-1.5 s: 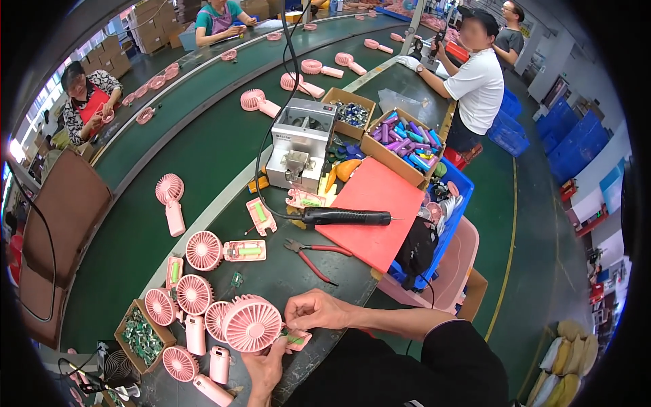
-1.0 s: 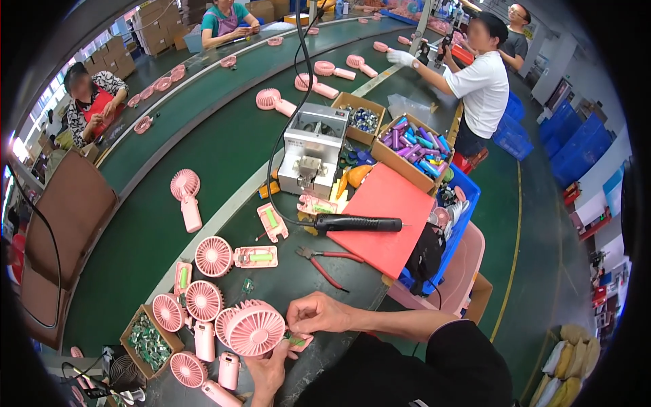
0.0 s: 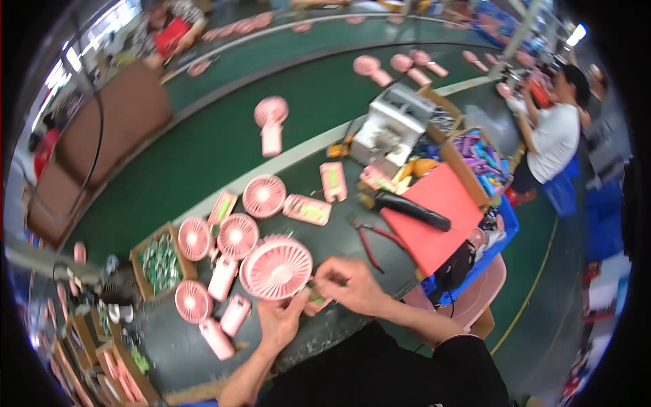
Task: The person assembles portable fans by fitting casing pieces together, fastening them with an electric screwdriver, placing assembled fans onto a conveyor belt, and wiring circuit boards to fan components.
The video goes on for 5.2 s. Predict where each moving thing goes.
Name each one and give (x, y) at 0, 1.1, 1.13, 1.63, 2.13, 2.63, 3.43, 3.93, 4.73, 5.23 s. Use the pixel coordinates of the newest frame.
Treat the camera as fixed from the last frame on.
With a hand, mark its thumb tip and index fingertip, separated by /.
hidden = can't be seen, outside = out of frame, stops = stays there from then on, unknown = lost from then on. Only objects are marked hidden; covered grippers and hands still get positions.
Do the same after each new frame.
pink handheld fan: (286, 277) (290, 271) (288, 271) (274, 283) (275, 277) (294, 272) (289, 276) (312, 291) (206, 341) (195, 346)
left hand: (306, 291)/(307, 280) (309, 282)/(312, 279) (308, 282)/(312, 279) (298, 287)/(293, 272) (299, 275)/(297, 260) (320, 285)/(317, 270) (308, 289)/(307, 276) (325, 309)/(325, 306) (219, 348)/(225, 338) (212, 347)/(202, 334)
right hand: (321, 284)/(322, 282) (322, 286)/(319, 275) (321, 287)/(319, 275) (313, 296)/(312, 277) (320, 290)/(325, 267) (348, 287)/(347, 269) (319, 282)/(319, 277) (339, 305)/(332, 298) (257, 315)/(233, 312) (253, 333)/(259, 334)

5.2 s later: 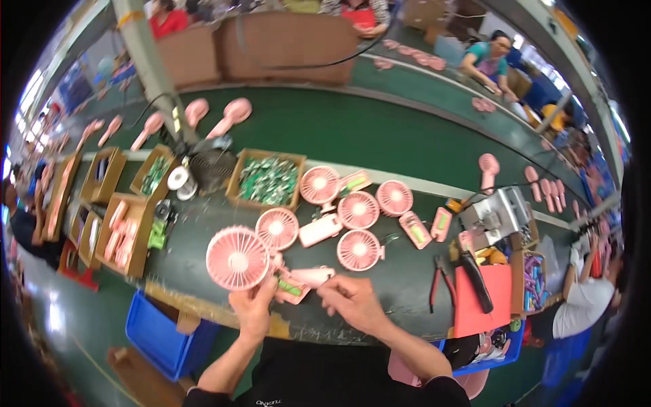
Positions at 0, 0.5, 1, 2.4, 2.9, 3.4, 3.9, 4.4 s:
pink handheld fan: (254, 267) (295, 302) (289, 284) (322, 290) (321, 285) stops
pink handle casing cover: (313, 276) (313, 276) (313, 276) (388, 291) (386, 305) (373, 305) (366, 308) (343, 310)
left hand: (273, 278)/(271, 262) (311, 297)/(320, 278) (312, 295)/(308, 281) (329, 303)/(336, 303) (330, 295)/(336, 294) (334, 298)/(338, 296) (332, 296)/(340, 293) (315, 285)/(339, 291)
right hand: (321, 292)/(321, 296) (325, 279)/(322, 287) (318, 304)/(323, 299) (397, 298)/(404, 273) (391, 317)/(396, 295) (373, 323)/(382, 303) (366, 325)/(377, 303) (347, 324)/(358, 300)

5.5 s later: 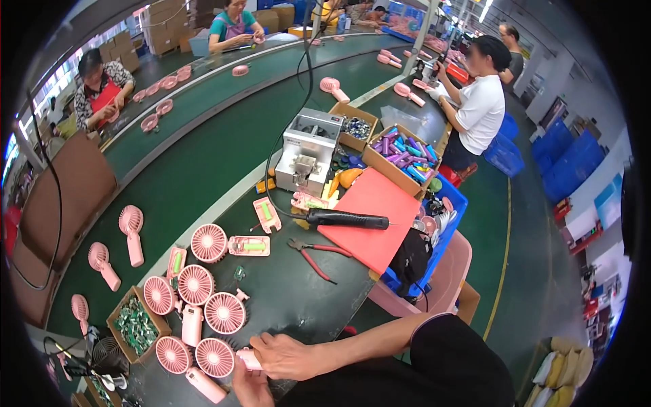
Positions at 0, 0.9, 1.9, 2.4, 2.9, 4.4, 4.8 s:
pink handheld fan: (229, 359) (226, 369) (240, 327) (250, 310) (304, 268) (291, 236) (295, 239)
pink handle casing cover: (250, 359) (258, 367) (266, 352) (274, 339) (301, 303) (294, 274) (297, 277)
left hand: (234, 359)/(241, 352) (240, 372)/(238, 363) (252, 347)/(254, 339) (208, 364)/(225, 322) (198, 330)/(251, 285) (256, 328)/(252, 315) (266, 326)/(260, 316)
right hand: (273, 367)/(267, 353) (279, 379)/(260, 356) (288, 376)/(276, 370) (271, 361)/(267, 352) (281, 327)/(279, 317) (280, 298)/(276, 291) (282, 302)/(277, 294)

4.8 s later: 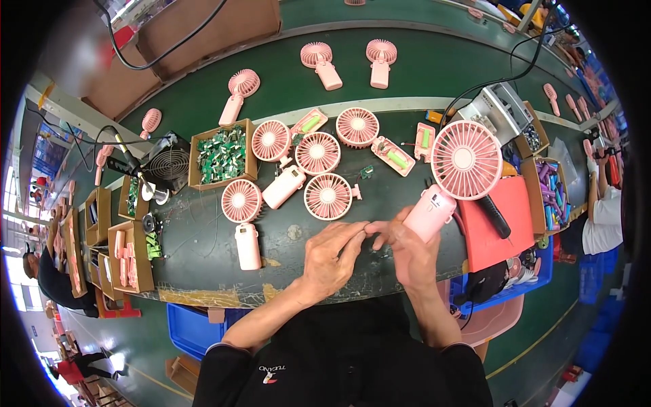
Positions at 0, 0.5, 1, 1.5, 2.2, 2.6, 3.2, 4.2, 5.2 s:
pink handheld fan: (454, 181) (452, 192) (414, 181) (394, 202) (384, 208) (408, 189) (425, 158) stops
pink handle casing cover: (429, 215) (425, 225) (400, 220) (403, 236) (376, 240) (401, 219) (421, 185) stops
black electric screwdriver: (493, 216) (493, 216) (493, 216) (493, 216) (497, 187) (520, 107) (524, 91) (475, 89) (461, 85)
left hand: (362, 235)/(365, 223) (359, 235)/(364, 227) (245, 306)/(250, 284) (416, 243)/(408, 219) (389, 247)/(387, 229) (412, 224)/(411, 204) (432, 187)/(428, 174) (435, 184)/(433, 175) (435, 185)/(434, 173)
right hand: (399, 226)/(397, 216) (391, 234)/(397, 219) (374, 245)/(374, 230) (398, 261)/(423, 226) (487, 198)/(490, 177) (554, 95)/(515, 70) (537, 92)/(527, 65) (490, 103)/(468, 71) (473, 113)/(456, 77)

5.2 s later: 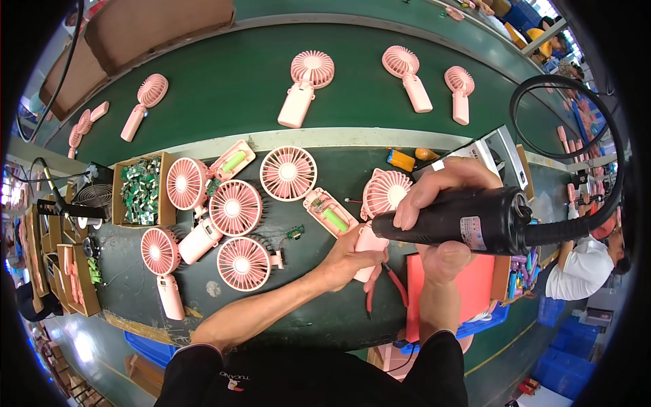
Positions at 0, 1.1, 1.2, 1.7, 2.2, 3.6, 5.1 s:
pink handheld fan: (378, 212) (363, 202) (376, 202) (352, 210) (360, 208) (384, 205) (390, 215)
pink handle casing cover: (368, 251) (324, 259) (332, 261) (341, 245) (350, 243) (383, 232) (374, 249)
black electric screwdriver: (453, 221) (484, 220) (509, 219) (550, 194) (537, 206) (438, 229) (437, 291)
left hand: (384, 255)/(387, 236) (371, 256)/(372, 241) (375, 257)/(375, 244) (375, 254)/(372, 233) (374, 245)/(374, 234) (387, 243)/(388, 231) (290, 312)/(293, 302)
right hand: (452, 261)/(449, 148) (386, 233)/(425, 176) (409, 226)/(445, 169) (513, 162)/(526, 156) (517, 197)/(502, 152) (467, 224)/(455, 171) (360, 265)/(356, 251)

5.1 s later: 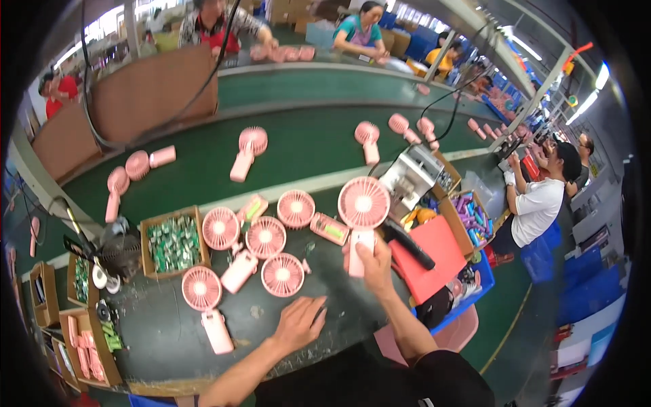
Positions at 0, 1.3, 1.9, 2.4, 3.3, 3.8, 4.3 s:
pink handheld fan: (362, 221) (305, 138) stops
pink handle casing cover: (360, 252) (301, 152) stops
pink handheld fan: (148, 161) (148, 161) (174, 162) (338, 221) (385, 281) (387, 281) (391, 277)
left hand: (322, 313)/(323, 298) (345, 308)/(343, 302) (342, 308)/(339, 303) (326, 305)/(322, 311) (282, 289)/(286, 272) (319, 260)/(322, 235) (319, 247)/(315, 227)
right hand: (359, 245)/(352, 241) (228, 150)/(227, 138) (211, 171)/(215, 157) (385, 206)/(370, 210) (359, 295)/(352, 280) (348, 298)/(339, 287) (356, 296)/(346, 284)

